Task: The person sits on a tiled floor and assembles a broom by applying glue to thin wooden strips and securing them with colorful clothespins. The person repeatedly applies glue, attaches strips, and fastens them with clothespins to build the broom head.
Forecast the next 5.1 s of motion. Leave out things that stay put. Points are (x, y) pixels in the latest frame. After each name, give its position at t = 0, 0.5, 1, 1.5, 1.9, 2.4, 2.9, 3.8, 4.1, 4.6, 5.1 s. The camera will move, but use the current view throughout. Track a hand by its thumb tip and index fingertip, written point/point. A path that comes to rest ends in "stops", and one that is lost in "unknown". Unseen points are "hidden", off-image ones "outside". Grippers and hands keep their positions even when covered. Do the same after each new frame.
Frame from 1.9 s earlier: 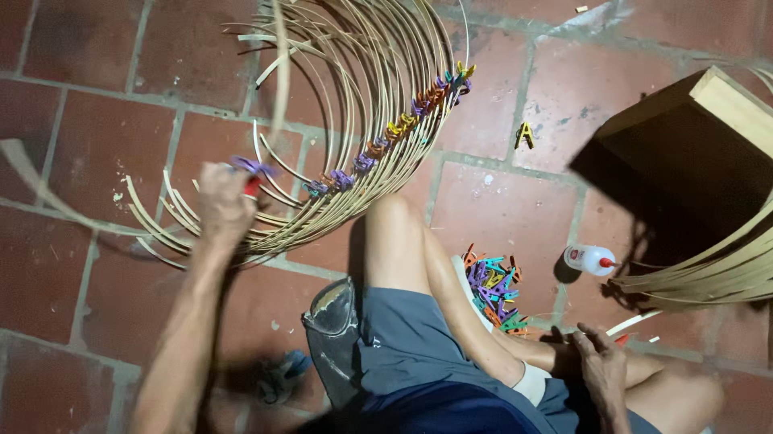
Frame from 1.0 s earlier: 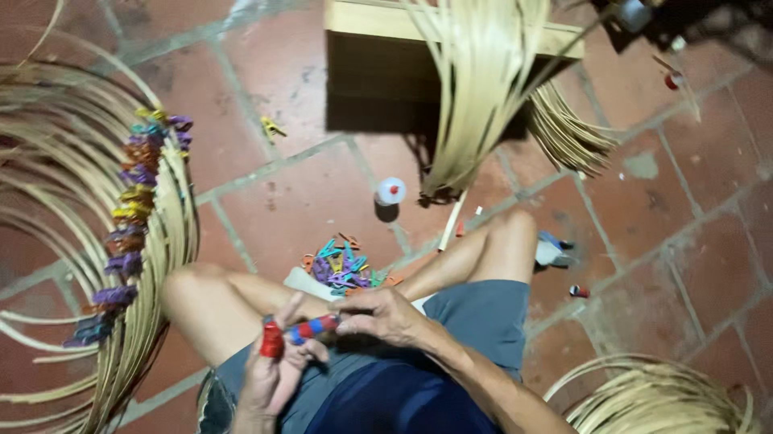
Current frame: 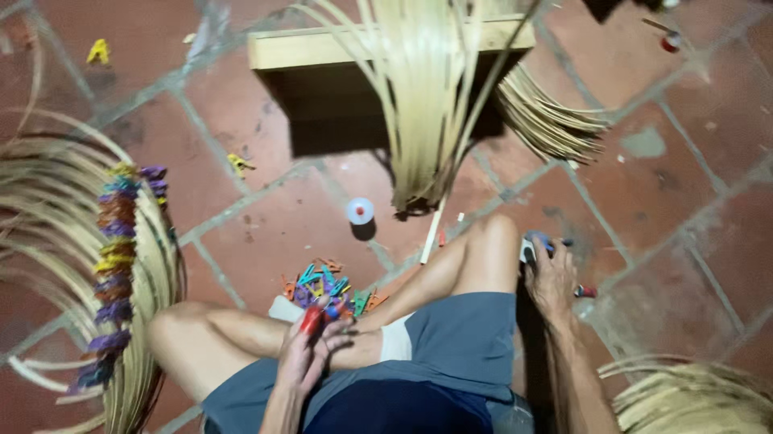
white glue bottle with red cap: (360, 211) (360, 211) (360, 211) (348, 220) (278, 316) (326, 350) (313, 360) (356, 398) (322, 334) (309, 335) (303, 367)
grey and blue work glove rag: (540, 247) (415, 278) (285, 281) (178, 285) (230, 292) (241, 370) (242, 393) outside (244, 421) (234, 397) (64, 408)
left hand: (317, 308)/(329, 292) (362, 297)/(354, 265) (290, 289)/(298, 285) (208, 298)/(191, 289) (205, 309)/(232, 299) (257, 375)/(257, 344) (261, 364)/(257, 357) outside/(261, 419) (262, 344)/(262, 342) (254, 331)/(250, 326) (31, 367)/(56, 357)
right hand: (528, 265)/(535, 241) (426, 290)/(419, 279) (364, 233)/(374, 214) (336, 239)/(346, 213) (283, 346)/(274, 298) (334, 366)/(298, 331) (321, 382)/(291, 334) (367, 370)/(320, 355) (320, 361)/(303, 315) (307, 364)/(294, 303) (296, 392)/(299, 318)

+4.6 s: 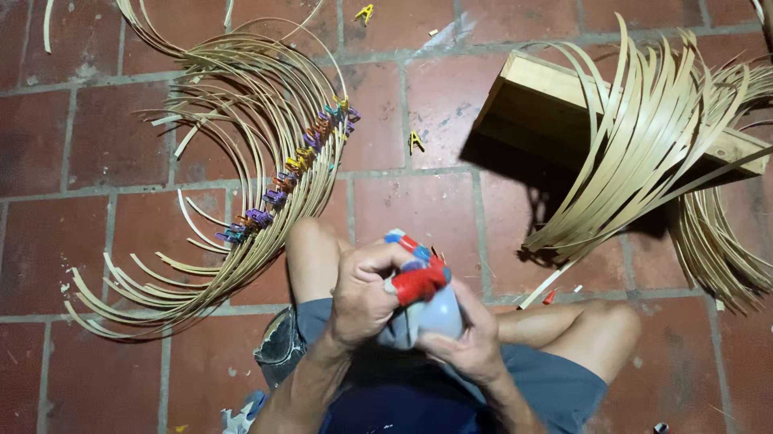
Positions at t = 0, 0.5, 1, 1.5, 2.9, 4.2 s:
white glue bottle with red cap: (437, 313) (430, 336) (449, 357) (459, 362) (480, 332) (477, 390)
grey and blue work glove rag: (402, 323) (347, 253) (390, 261) (413, 344) (511, 278) (511, 278)
left hand: (431, 281)/(432, 276) (326, 211)/(339, 214) (366, 232)/(388, 233) (440, 311)/(452, 300) (463, 340)/(508, 294) (452, 378)/(507, 395)
right hand: (423, 336)/(436, 279) (412, 353)/(448, 293) (476, 369)/(428, 318) (491, 352)/(432, 335) (540, 321)/(537, 291) (559, 361)/(548, 353)

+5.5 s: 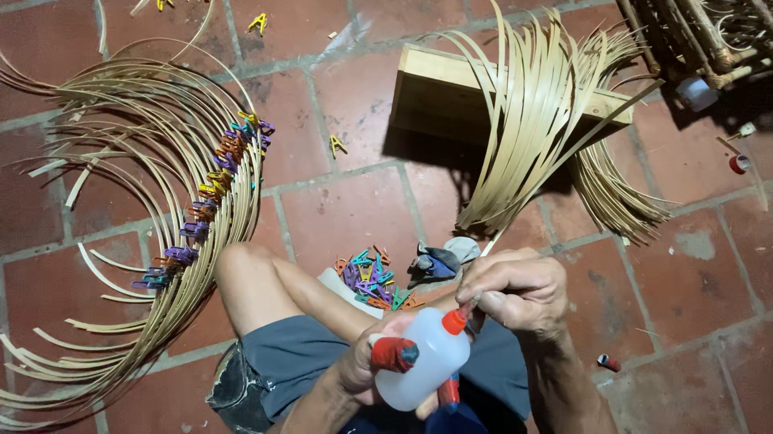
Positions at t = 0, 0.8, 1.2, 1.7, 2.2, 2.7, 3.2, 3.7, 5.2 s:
white glue bottle with red cap: (424, 357) (419, 359) (433, 332) (430, 327) (432, 323) (413, 360) (397, 266) (403, 253) (402, 259)
left hand: (393, 345)/(456, 340) (394, 340)/(463, 356) (448, 357)/(448, 298) (444, 347)/(445, 293) (441, 347)/(446, 296) (382, 359)/(446, 355) (415, 293)/(416, 239) (424, 287)/(424, 235) (421, 287)/(410, 237)
right hand: (485, 298)/(471, 297) (469, 306)/(459, 306) (489, 291)/(470, 282) (486, 283)/(467, 280) (475, 288)/(469, 283) (459, 324)/(443, 323) (456, 249)/(458, 249) (439, 250)/(449, 251) (619, 355)/(616, 367)

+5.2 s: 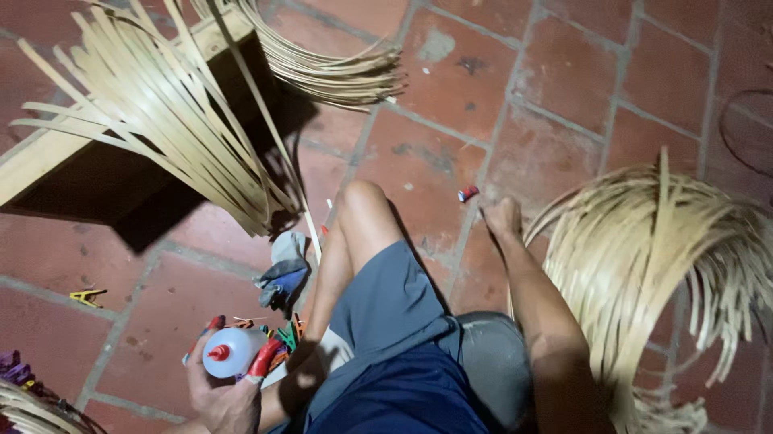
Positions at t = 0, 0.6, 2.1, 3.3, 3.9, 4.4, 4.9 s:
white glue bottle with red cap: (230, 353) (233, 356) outside outside outside outside (190, 419)
thin needle-like sliver: (469, 143) hidden (246, 339) hidden hidden (147, 392) (217, 329)
left hand: (272, 351)/(219, 328) (296, 344)/(243, 324) outside/(255, 361) outside outside/(197, 413) outside/(221, 401) (294, 386)/(234, 333)
right hand: (484, 197)/(491, 205) (459, 220)/(457, 218) (221, 369)/(229, 363) outside (155, 399)/(153, 408) (136, 372)/(125, 370) (214, 345)/(221, 343)

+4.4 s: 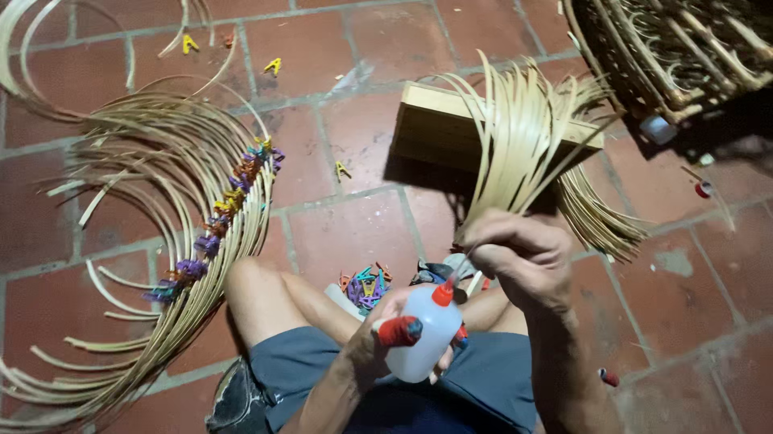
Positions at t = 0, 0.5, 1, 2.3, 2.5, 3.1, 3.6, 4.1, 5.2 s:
white glue bottle with red cap: (425, 330) (450, 310) (449, 295) (587, 288) (588, 281) stops
thin wooden strip: (543, 187) (543, 187) (543, 187) (543, 187) (543, 187) (541, 179) (566, 220) (603, 140) (394, 114)
thin needle-like sliver: (460, 266) (477, 269) (488, 270) (651, 328) (651, 328) (651, 328) (651, 328) (651, 328) hidden
left hand: (411, 326)/(451, 312) (454, 350)/(445, 276) (458, 323)/(442, 261) (378, 310)/(385, 310) (381, 309)/(386, 309) (363, 309)/(367, 303) (366, 309)/(371, 298) (367, 301)/(372, 293) (312, 26)/(326, 10)
right hand: (480, 252)/(471, 245) (465, 275)/(467, 278) (493, 282)/(487, 272) (572, 292)/(607, 299) (556, 286)/(559, 283) (496, 233)/(502, 230) (505, 240)/(508, 238) (525, 201)/(522, 202) (431, 285)/(429, 283)

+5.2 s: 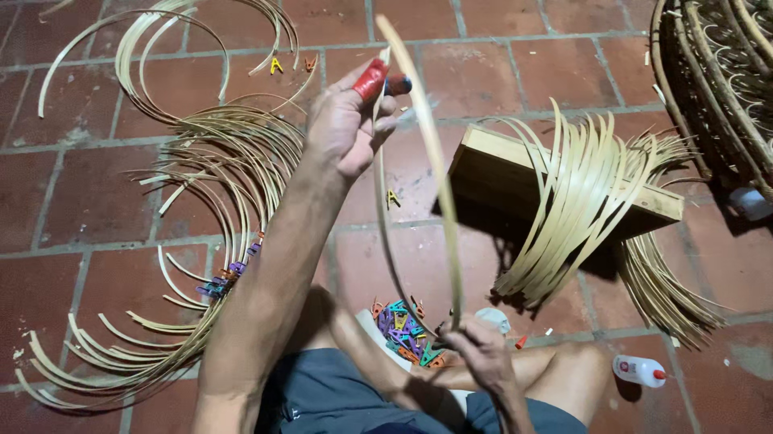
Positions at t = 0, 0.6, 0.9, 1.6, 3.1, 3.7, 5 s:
white glue bottle with red cap: (639, 371) (639, 371) (639, 371) (639, 371) (635, 319) (495, 302) (516, 307)
thin wooden strip: (437, 163) (464, 163) (427, 168) (441, 172) (385, 199) (372, 200) (381, 202)
left hand: (370, 77)/(384, 62) (386, 305)/(389, 274) (385, 305)/(392, 280) (393, 318)/(397, 288) (390, 340)/(388, 302) (395, 333)/(389, 290) (400, 342)/(394, 296)
right hand: (454, 332)/(453, 329) (454, 200)/(453, 197) (419, 221)/(419, 218) (416, 282)/(407, 246) (610, 316)/(658, 308) (521, 355)/(505, 279) (544, 358)/(528, 280)

